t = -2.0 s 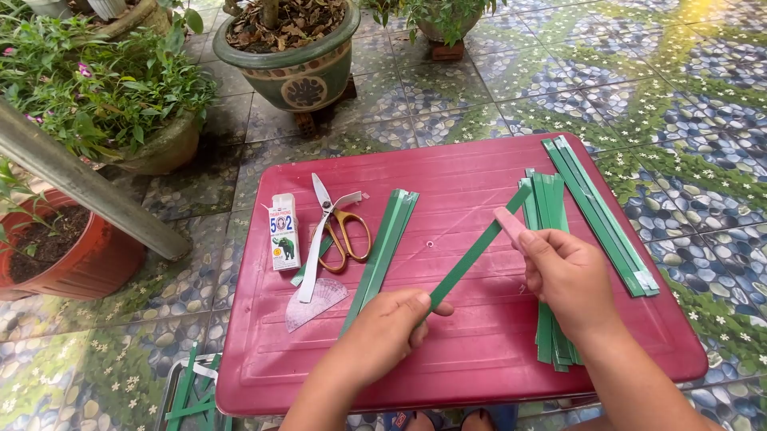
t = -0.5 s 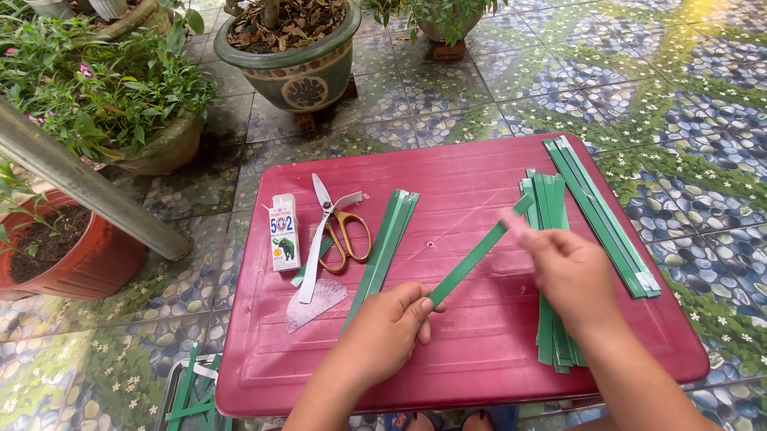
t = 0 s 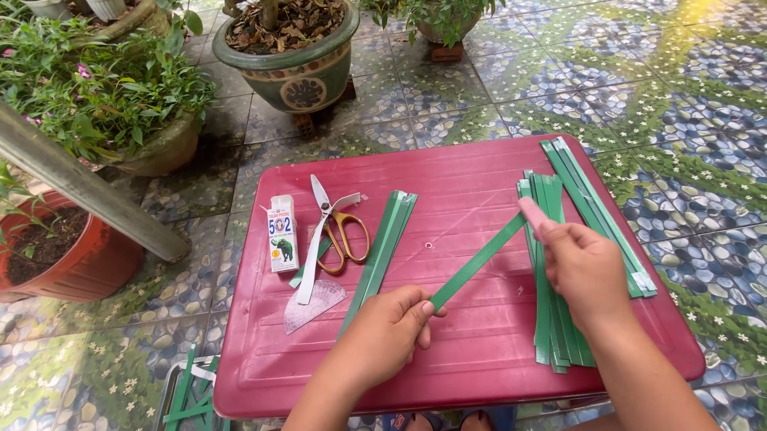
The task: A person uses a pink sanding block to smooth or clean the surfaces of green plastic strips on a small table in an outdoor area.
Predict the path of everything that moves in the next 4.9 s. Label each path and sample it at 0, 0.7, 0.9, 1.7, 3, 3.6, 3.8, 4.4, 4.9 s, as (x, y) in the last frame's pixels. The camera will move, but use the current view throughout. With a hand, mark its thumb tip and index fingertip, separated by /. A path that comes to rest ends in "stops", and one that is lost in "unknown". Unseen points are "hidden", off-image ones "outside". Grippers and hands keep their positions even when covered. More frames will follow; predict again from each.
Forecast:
pink sanding block: (536, 218) (465, 258) (462, 263) (520, 238) (513, 229) (532, 219) (441, 289) (491, 241) (514, 227)
green plastic strip: (479, 259) (466, 248) (477, 279) (527, 259) (517, 256) stops
green plastic strip: hidden hidden hidden (374, 269) (470, 276) (468, 263) (475, 259) (459, 262) (469, 269)
left hand: (426, 304)/(442, 321) (428, 306)/(446, 307) (446, 310)/(452, 298) (369, 294)/(367, 287) (432, 308)/(447, 320) (426, 302)/(441, 314) (426, 304)/(435, 318) (420, 304)/(436, 303) (431, 311)/(447, 332)
right hand: (547, 222)/(536, 243) (479, 266)/(458, 257) (473, 268)/(475, 290) (528, 237)/(537, 252) (516, 230)/(529, 269) (538, 228)/(544, 262) (457, 295)/(454, 309) (501, 255)/(507, 279) (522, 233)/(520, 256)

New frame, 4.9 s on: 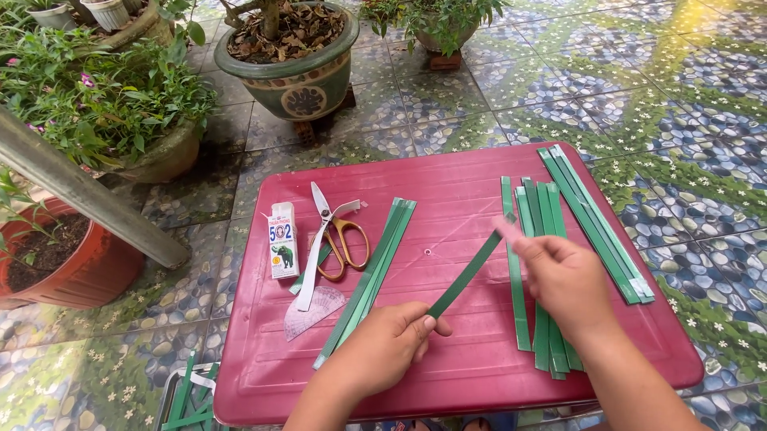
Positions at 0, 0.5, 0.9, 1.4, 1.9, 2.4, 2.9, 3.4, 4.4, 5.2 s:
pink sanding block: (511, 233) (526, 225) (489, 251) (491, 251) (538, 304) (485, 313) (444, 306) (444, 303) (531, 224) (440, 303)
green plastic strip: (466, 275) (465, 269) (462, 274) (462, 283) (501, 345) (455, 280) (420, 279) (454, 244) (471, 268) (480, 258)
left hand: (429, 318)/(445, 338) (425, 316)/(443, 336) (430, 318)/(446, 337) (432, 321)/(448, 342) (446, 364)/(418, 389) (417, 280)/(383, 244) (430, 294)/(438, 309) (430, 301)/(434, 305) (431, 313)/(446, 319) (430, 310)/(439, 321)
right hand: (519, 240)/(517, 262) (537, 233)/(532, 253) (491, 254)/(491, 273) (496, 254)/(495, 272) (541, 293)/(541, 324) (504, 311)/(485, 332) (460, 307)/(454, 325) (461, 306)/(464, 326) (540, 233)/(534, 257) (458, 305)/(463, 323)

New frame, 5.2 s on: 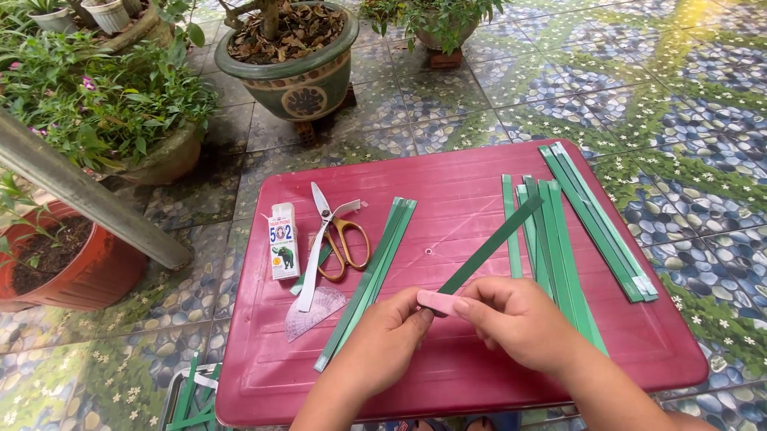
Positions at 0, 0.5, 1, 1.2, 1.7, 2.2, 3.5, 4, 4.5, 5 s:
pink sanding block: (440, 303) (516, 231) (451, 293) (522, 225) (522, 225) (534, 221) (527, 254) (545, 238) (530, 239) (529, 241)
green plastic strip: (479, 257) (459, 272) (467, 259) (471, 271) (469, 271) (476, 270) (554, 274) hidden hidden hidden
green plastic strip: hidden hidden hidden hidden hidden hidden hidden (368, 275) (368, 252) (435, 208)
left hand: (429, 311)/(439, 322) (430, 319)/(438, 313) (433, 319)/(452, 326) (432, 324)/(452, 337) (434, 322)/(453, 339) (436, 326)/(454, 342) (365, 312)/(348, 293) (358, 305)/(351, 293) (344, 287)/(345, 287) (420, 271)/(434, 260)
right hand: (458, 305)/(463, 323) (531, 236)/(525, 264) (467, 292)/(468, 310) (535, 230)/(526, 252) (535, 231)/(528, 252) (548, 229)/(540, 253) (536, 254)/(540, 266) (560, 243)/(564, 267) (543, 246)/(545, 261) (543, 246)/(548, 270)

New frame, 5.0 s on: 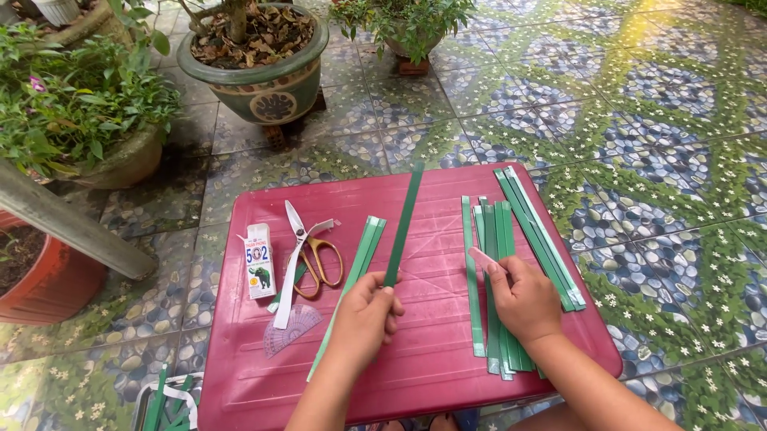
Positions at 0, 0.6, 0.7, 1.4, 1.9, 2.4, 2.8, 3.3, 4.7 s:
pink sanding block: (483, 260) (485, 263) (484, 266) (428, 371) (423, 388) (414, 395) (462, 321) (503, 290) (499, 276)
green plastic strip: (401, 233) (407, 251) (412, 258) (443, 328) (445, 334) (439, 335) (425, 339) (412, 350) (437, 355)
left hand: (388, 291)/(401, 280) (398, 298)/(412, 295) (401, 308)/(414, 307) (399, 409)/(419, 410) (389, 419)/(408, 422) (385, 418)/(408, 414) (374, 423)/(394, 424) outside outside
right hand: (494, 265)/(499, 285) (492, 270)/(496, 283) (491, 272)/(496, 287) (445, 372)/(457, 394) (439, 387)/(458, 419) (430, 394)/(444, 423) (473, 332)/(479, 360) (517, 303)/(505, 333) (504, 299)/(490, 319)

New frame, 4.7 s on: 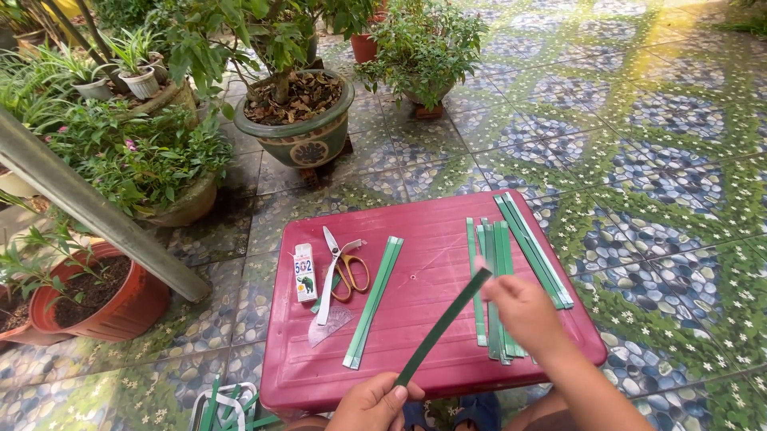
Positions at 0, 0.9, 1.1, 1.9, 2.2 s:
pink sanding block: (483, 267) (435, 311) (483, 268) (471, 320) (465, 347)
green plastic strip: (440, 328) (429, 333) (425, 332) (412, 352) hidden
left hand: (406, 387)/(421, 395) (411, 387)/(423, 398) (404, 389)/(418, 399) (440, 327)/(462, 355) (445, 352)/(472, 334)
right hand: (487, 282)/(479, 300) (429, 311)/(469, 342) (492, 280)/(487, 303) (476, 380)/(487, 380) (477, 357)/(490, 354)

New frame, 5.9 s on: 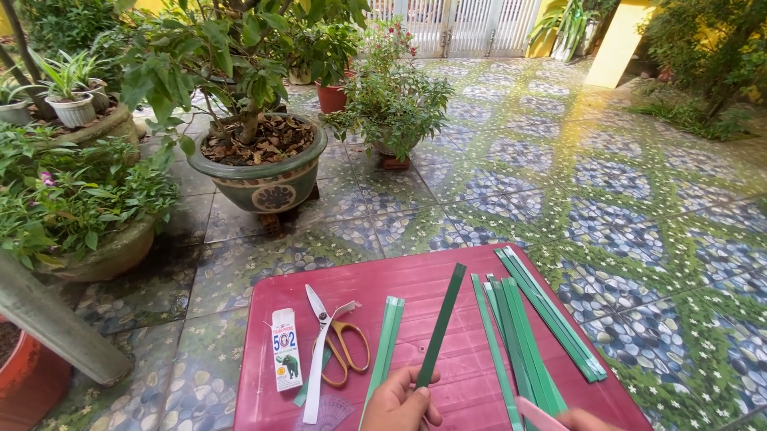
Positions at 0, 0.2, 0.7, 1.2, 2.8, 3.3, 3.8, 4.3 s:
pink sanding block: hidden (469, 382) (470, 307) (468, 302) (454, 360) (460, 339) (464, 314) (476, 310)
green plastic strip: (437, 335) (455, 339) (455, 336) (450, 337) (451, 349) stops
left hand: (424, 390)/(439, 377) (438, 398)/(448, 390) (433, 396)/(447, 388) (430, 394)/(444, 388) (445, 403)/(456, 422) stops

